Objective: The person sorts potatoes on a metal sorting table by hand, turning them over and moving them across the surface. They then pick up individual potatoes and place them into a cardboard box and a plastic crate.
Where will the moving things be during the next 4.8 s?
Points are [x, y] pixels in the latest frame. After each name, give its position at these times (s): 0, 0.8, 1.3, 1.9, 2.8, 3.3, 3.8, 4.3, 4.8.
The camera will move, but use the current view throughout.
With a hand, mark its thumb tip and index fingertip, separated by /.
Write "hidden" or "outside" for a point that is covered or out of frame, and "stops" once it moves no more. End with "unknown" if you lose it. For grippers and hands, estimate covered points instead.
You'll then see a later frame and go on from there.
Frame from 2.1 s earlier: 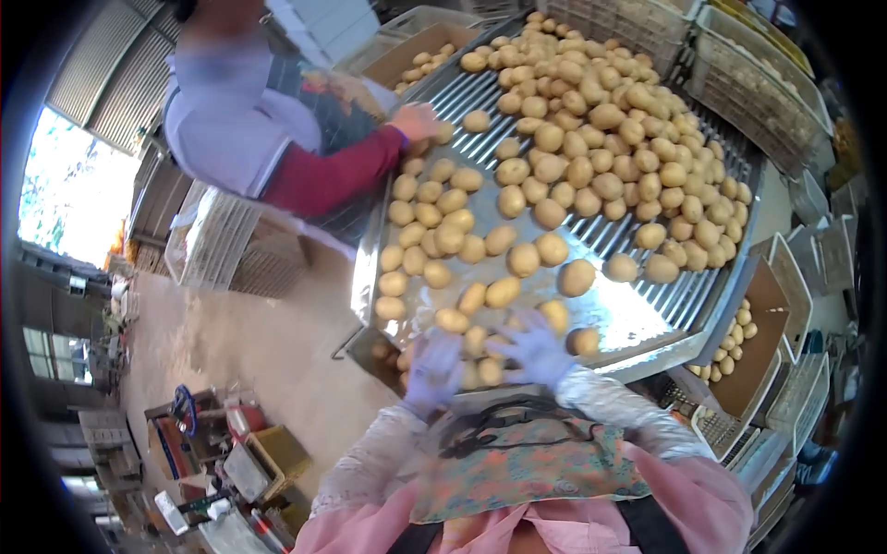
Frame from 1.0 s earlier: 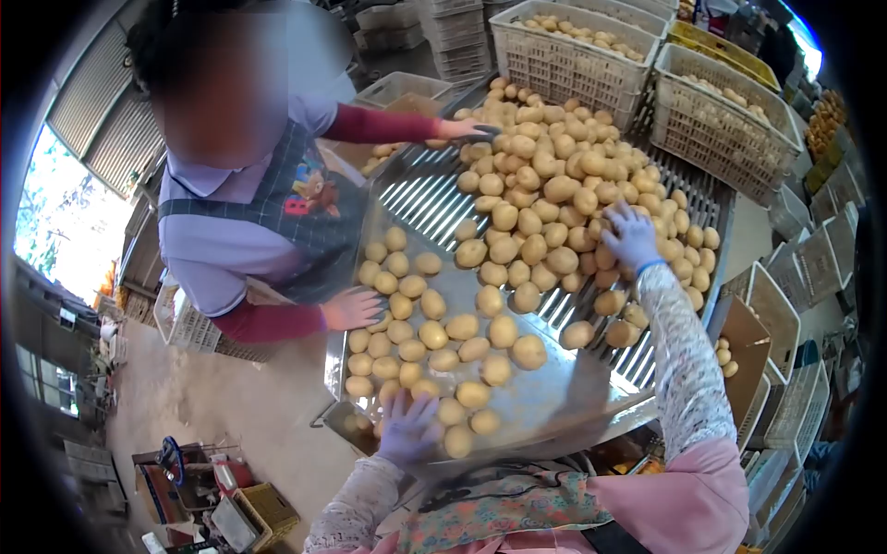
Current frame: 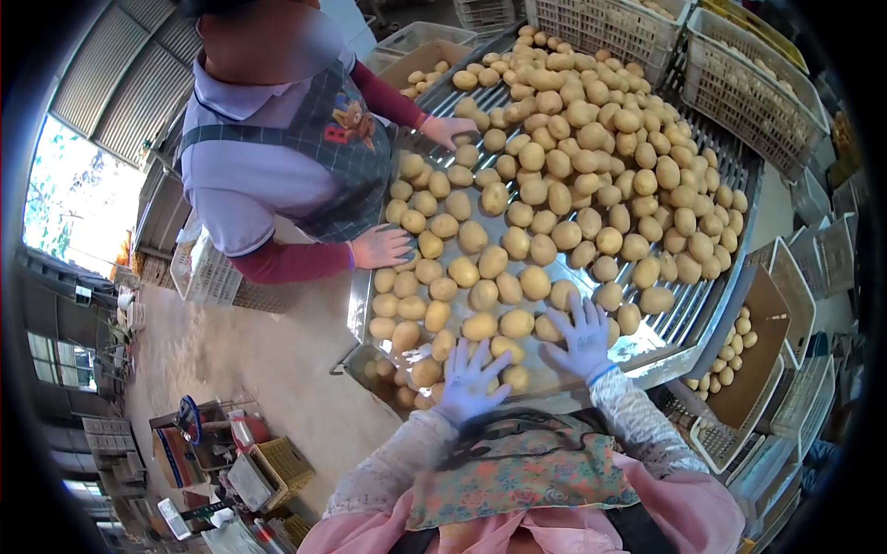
yellow potato: hidden [558, 282] [677, 357] [741, 369] hidden hidden hidden hidden hidden
yellow potato: hidden hidden hidden hidden [574, 283] [650, 362] hidden hidden hidden
left hand: [508, 387]/[505, 348] [503, 377]/[495, 345] [574, 332]/[580, 311] [490, 385]/[496, 352] [496, 393]/[496, 360] [474, 390]/[476, 357] [503, 375]/[496, 340] [453, 354]/[439, 331] [436, 338]/[416, 314]
right hand: [552, 342]/[554, 306] [551, 292]/[566, 267] [664, 366]/[677, 348] [734, 355]/[752, 344] [576, 300]/[570, 268] [639, 378]/[641, 353] [636, 383]/[651, 353] [501, 393]/[493, 371] [496, 377]/[471, 357]

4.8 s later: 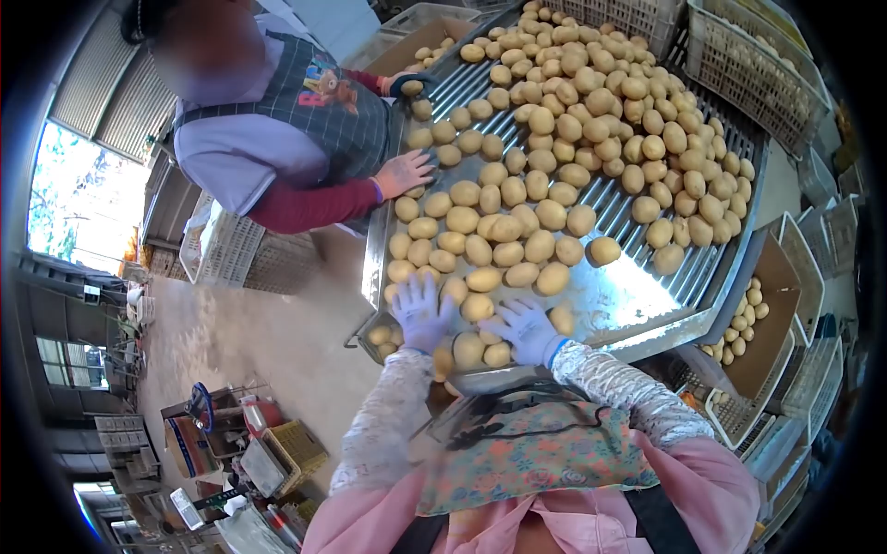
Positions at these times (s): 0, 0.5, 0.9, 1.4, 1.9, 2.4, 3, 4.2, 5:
green sack on a metal frame: hidden hidden hidden hidden [375, 491] [375, 491] [377, 535] [391, 360] [363, 370]
yellow potato: hidden [518, 295] [757, 302] hidden hidden hidden hidden hidden hidden
left hand: [452, 302]/[432, 278] [512, 331]/[503, 295] [478, 280]/[451, 255] [461, 335]/[445, 304] [497, 364]/[481, 330] [483, 468]/[464, 463] [401, 467]/[383, 464] [379, 324]/[372, 321] [471, 405]/[469, 404]
right hand: [514, 340]/[488, 319] [524, 306]/[513, 281] [740, 297]/[760, 280] [511, 355]/[500, 319] [534, 241]/[527, 207] [439, 335]/[417, 309] [448, 349]/[437, 338] [435, 344]/[426, 337] [443, 353]/[435, 340]

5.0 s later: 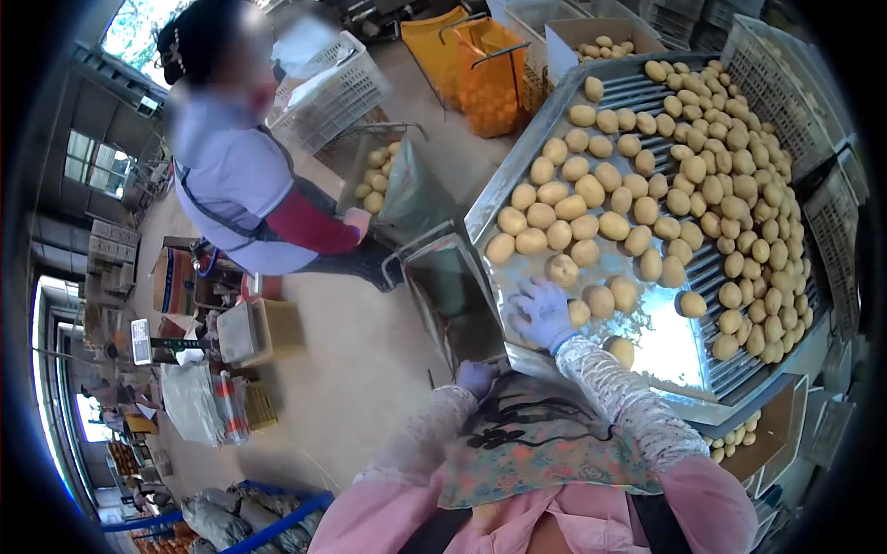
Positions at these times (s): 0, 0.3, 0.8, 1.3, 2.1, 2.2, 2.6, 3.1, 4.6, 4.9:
green sack on a metal frame: [455, 298] [466, 310] [465, 311] [471, 310] hidden hidden hidden hidden [478, 289] [478, 289]
left hand: [496, 377]/[493, 375] [496, 386]/[498, 382] [498, 381]/[497, 381] [498, 379]/[494, 377] [724, 209]/[724, 197] [722, 176]/[724, 158] [732, 167]/[724, 154] [690, 255]/[695, 222] [589, 354]/[608, 322] [606, 337]/[626, 309]
right hand: [515, 318]/[515, 302] [543, 344]/[544, 316] [556, 348]/[555, 319] [546, 345]/[543, 315] [788, 270]/[797, 258] [790, 254]/[797, 246] [786, 241]/[785, 238] [722, 290]/[737, 272] [618, 346]/[636, 317] [696, 343]/[706, 324]

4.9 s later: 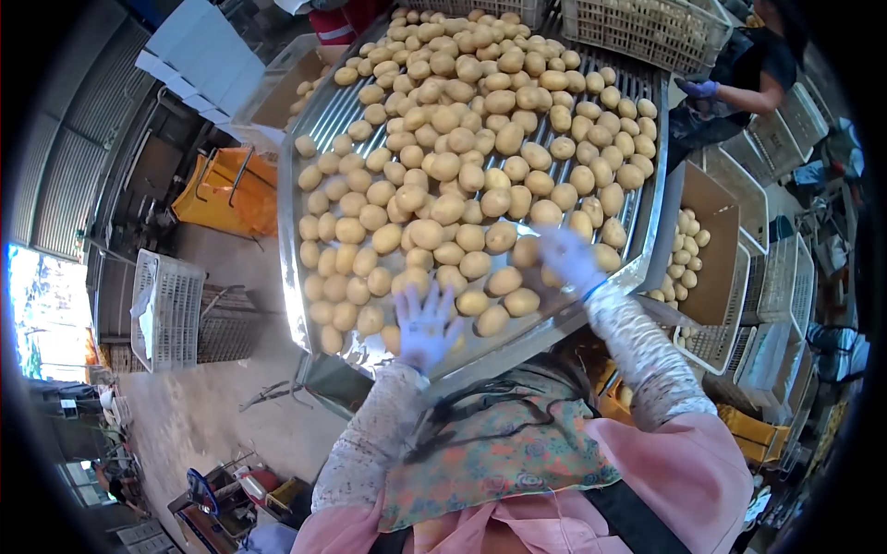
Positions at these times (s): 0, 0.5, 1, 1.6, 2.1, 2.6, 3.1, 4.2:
large yellow potato: [604, 258] [607, 235] hidden hidden hidden hidden hidden hidden
yellow potato: hidden hidden hidden hidden hidden [518, 290] [681, 265] hidden
left hand: [461, 326]/[451, 294] [456, 363]/[454, 331] [471, 311]/[458, 275] [441, 353]/[423, 322] [454, 285]/[446, 260] [499, 297]/[497, 272] [491, 258]/[483, 230] [549, 298]/[546, 275]
right hand: [543, 253]/[535, 230] [598, 244]/[606, 225] [621, 330]/[622, 309] [499, 339]/[484, 317] [455, 371]/[442, 357] [532, 319]/[529, 288] [664, 269]/[666, 258] [573, 292]/[552, 286]

